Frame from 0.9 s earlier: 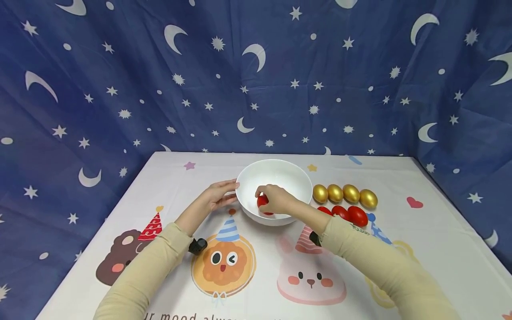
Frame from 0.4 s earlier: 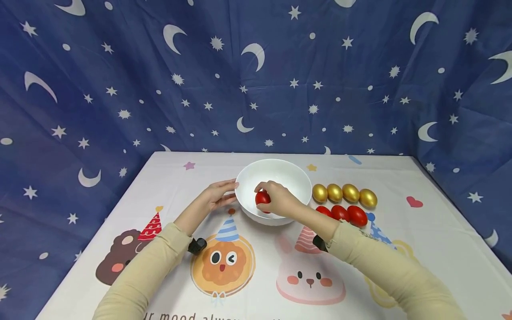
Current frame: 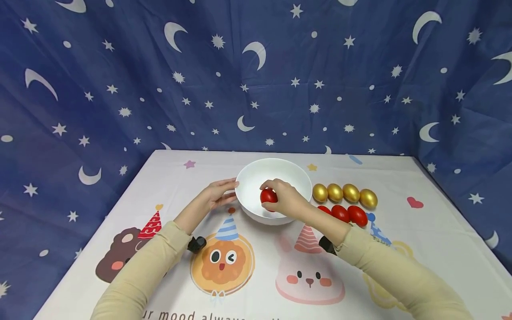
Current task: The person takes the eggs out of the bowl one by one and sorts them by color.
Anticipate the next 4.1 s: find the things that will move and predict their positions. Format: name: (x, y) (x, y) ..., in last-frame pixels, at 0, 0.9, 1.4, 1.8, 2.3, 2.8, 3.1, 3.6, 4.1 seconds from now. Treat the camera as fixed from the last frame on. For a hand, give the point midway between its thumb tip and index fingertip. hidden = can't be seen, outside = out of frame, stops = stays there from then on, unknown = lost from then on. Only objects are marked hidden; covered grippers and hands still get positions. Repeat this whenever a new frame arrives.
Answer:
red egg: (269, 197) (284, 201) (295, 205) (313, 207) (342, 206) (367, 203) (372, 205) (378, 212) hidden
right hand: (261, 198) (276, 200) (287, 204) (304, 207) (335, 205) (360, 201) (366, 200) (370, 211) unknown

